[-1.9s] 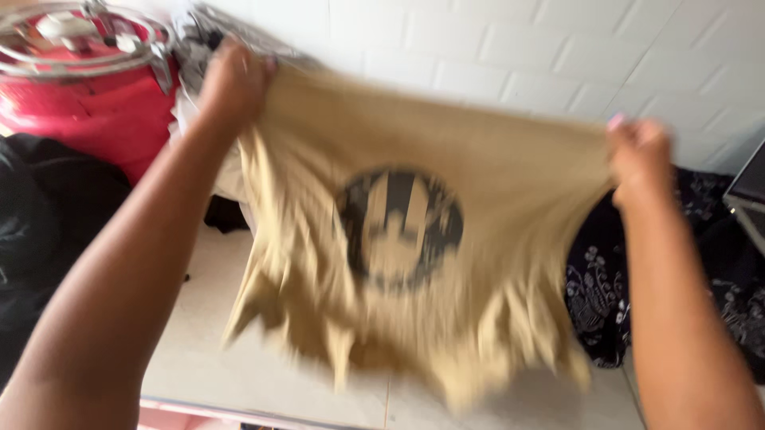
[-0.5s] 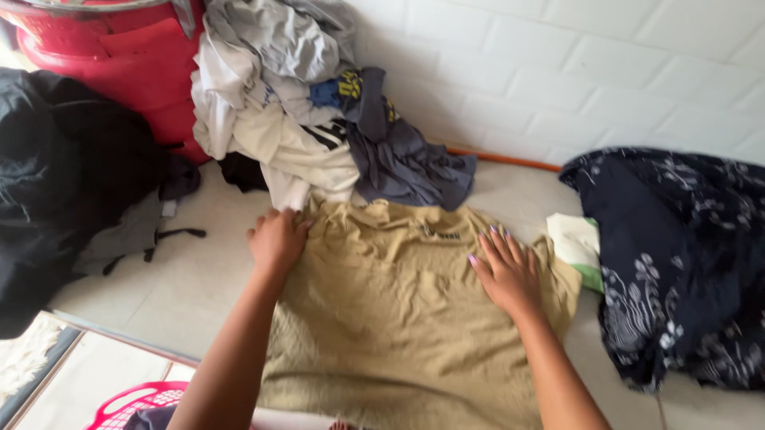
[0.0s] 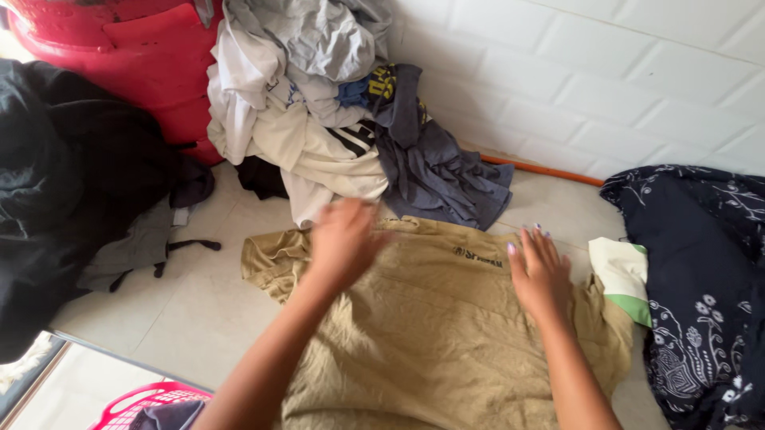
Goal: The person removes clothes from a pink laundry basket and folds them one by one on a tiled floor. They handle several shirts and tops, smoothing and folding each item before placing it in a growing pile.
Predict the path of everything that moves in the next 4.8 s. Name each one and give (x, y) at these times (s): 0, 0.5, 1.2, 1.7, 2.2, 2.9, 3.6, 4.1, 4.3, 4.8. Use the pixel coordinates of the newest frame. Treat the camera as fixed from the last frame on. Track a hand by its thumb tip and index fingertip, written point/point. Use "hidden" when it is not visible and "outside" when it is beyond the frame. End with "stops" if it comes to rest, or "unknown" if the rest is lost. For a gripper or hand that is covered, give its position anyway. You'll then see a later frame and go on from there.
tan Spartan T-shirt: (430, 328) (454, 338) (446, 353) (450, 354) (461, 309) (450, 325) (434, 330) (455, 320) (464, 301) (476, 322)
left hand: (368, 240)/(363, 217) (417, 287)/(417, 250) (317, 292)/(310, 276) (320, 253)/(315, 253) (342, 192)/(335, 185) (284, 383)/(299, 366) (405, 399)/(404, 327) (300, 303)/(307, 293) (340, 252)/(352, 232) (357, 319)/(370, 291)
right hand: (509, 259)/(521, 235) (521, 328)/(529, 290) (608, 358)/(633, 347) (600, 357)/(618, 353) (639, 250)/(656, 240) outside (424, 385)/(444, 327) (619, 389)/(612, 367) (602, 310)/(603, 292) (585, 385)/(577, 352)

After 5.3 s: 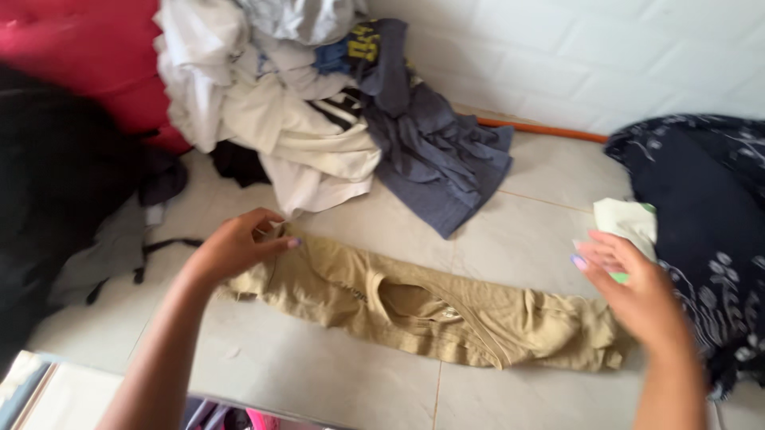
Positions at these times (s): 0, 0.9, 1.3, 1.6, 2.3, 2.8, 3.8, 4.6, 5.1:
tan Spartan T-shirt: (430, 313) (436, 334) (458, 332) (440, 318) (517, 307) (557, 313) (609, 160) (595, 166) (595, 166)
blue-gray T-shirt with yellow lettering: (428, 137) (428, 137) (428, 137) (428, 137) (428, 137) (428, 137) (428, 137) (509, 283) outside
left hand: (297, 246)/(283, 225) (342, 293)/(308, 254) (418, 311)/(400, 268) (392, 275)/(394, 270) (454, 286)/(437, 272) (514, 290)/(482, 260) (543, 229)/(538, 203) (385, 318)/(372, 309) (401, 349)/(395, 282)
right hand: (574, 264)/(581, 232) (424, 294)/(400, 265) (457, 293)/(442, 286) (436, 277)/(414, 274) (521, 283)/(516, 270) (538, 283)/(535, 274) (557, 182)/(560, 156) (572, 330)/(566, 322) (478, 349)/(491, 310)

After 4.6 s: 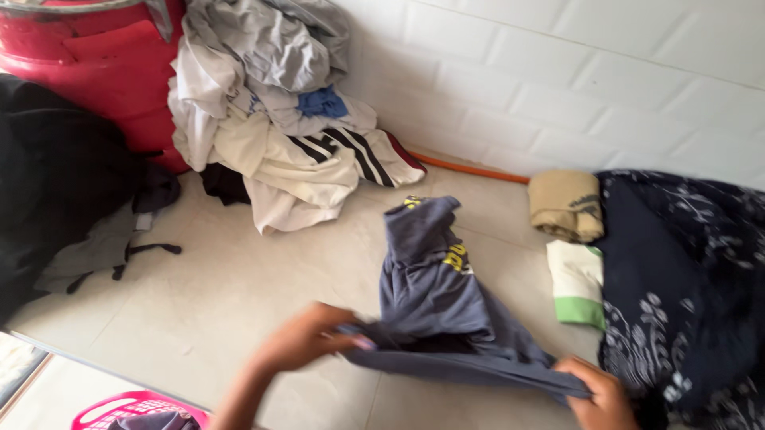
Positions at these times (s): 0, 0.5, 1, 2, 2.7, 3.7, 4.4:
blue-gray T-shirt with yellow lettering: (448, 305) (408, 382) (435, 347) (400, 205) (388, 329) (409, 377) (383, 330)
left hand: (368, 343)/(360, 335) (383, 376)/(385, 313) (335, 238)/(338, 234) outside/(31, 133) (295, 333)/(289, 284) (317, 232)/(317, 211) (245, 228)/(242, 218)
right hand: (566, 385)/(560, 376) (461, 388)/(475, 350) (569, 332)/(566, 305) unknown

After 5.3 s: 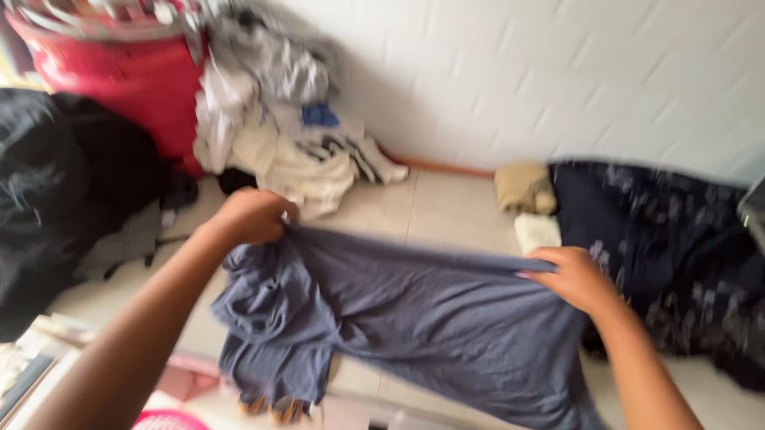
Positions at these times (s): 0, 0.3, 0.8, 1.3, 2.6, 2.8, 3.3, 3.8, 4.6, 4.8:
blue-gray T-shirt with yellow lettering: (412, 311) (446, 210) (399, 182) (373, 274) (384, 348) (393, 358) (401, 368) (383, 365) (360, 346) (375, 344)
left hand: (277, 233)/(289, 225) (250, 146)/(257, 135) (229, 96)/(236, 91) (156, 278)/(173, 274) (375, 306)/(373, 276) (369, 328)/(370, 292) (394, 343)/(383, 320) (359, 331)/(344, 317) (553, 348)/(534, 321) (562, 348)/(549, 328)
right hand: (529, 277)/(528, 261) (598, 205)/(589, 180) (574, 160)/(575, 152) (543, 368)/(516, 343) (537, 336)/(537, 320) (515, 363)/(525, 336) (570, 389)/(573, 368) (607, 389)/(604, 382) outside/(583, 418) outside/(596, 425)

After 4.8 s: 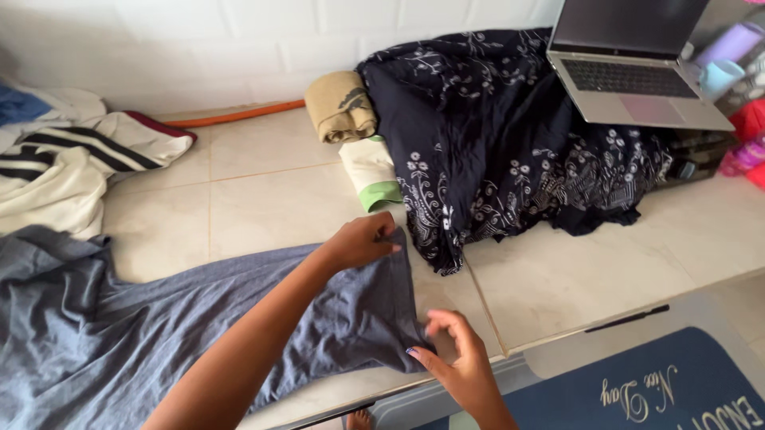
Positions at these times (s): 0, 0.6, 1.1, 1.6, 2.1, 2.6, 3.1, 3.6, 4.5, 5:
blue-gray T-shirt with yellow lettering: (191, 334) (181, 329) (184, 345) (168, 347) (26, 349) (73, 301) (112, 306) (132, 301) (123, 290) (131, 302)
left hand: (397, 251)/(382, 236) (388, 208)/(370, 201) (391, 230)/(379, 205) (71, 326)/(2, 301) outside outside outside outside outside (58, 282)/(24, 259)
right hand: (412, 353)/(431, 309) (377, 316)/(400, 258) (457, 311)/(471, 290) (323, 284)/(339, 252) (12, 257)/(47, 204) (26, 183)/(48, 173) (92, 279)/(80, 243) (123, 246)/(98, 233) (173, 264)/(182, 224) (381, 280)/(417, 250)

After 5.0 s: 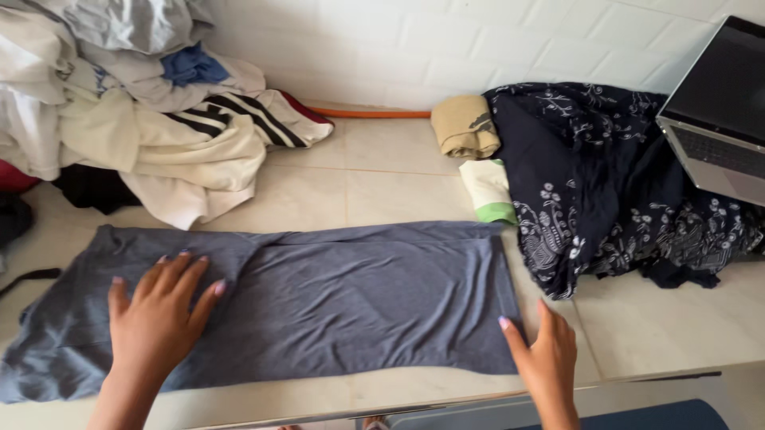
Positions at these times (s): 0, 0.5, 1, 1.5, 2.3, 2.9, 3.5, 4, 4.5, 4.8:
blue-gray T-shirt with yellow lettering: (281, 311) (294, 318) (229, 322) (239, 355) (141, 366) (196, 320) (202, 339) (176, 343) (79, 399) (143, 382)
left hand: (233, 284)/(207, 257) (515, 268)/(489, 240) (357, 230)/(348, 223) outside/(417, 358) (201, 408)/(187, 365) (347, 301)/(301, 272) (208, 361)/(203, 328) outside/(251, 381) outside outside
right hand: (500, 324)/(538, 299) (493, 337)/(523, 316) (422, 382)/(420, 333) (400, 289)/(408, 264) (242, 325)/(239, 283) (331, 302)/(338, 266) (244, 315)/(240, 272) (286, 302)/(253, 283) (99, 320)/(98, 299) (112, 420)/(100, 360)

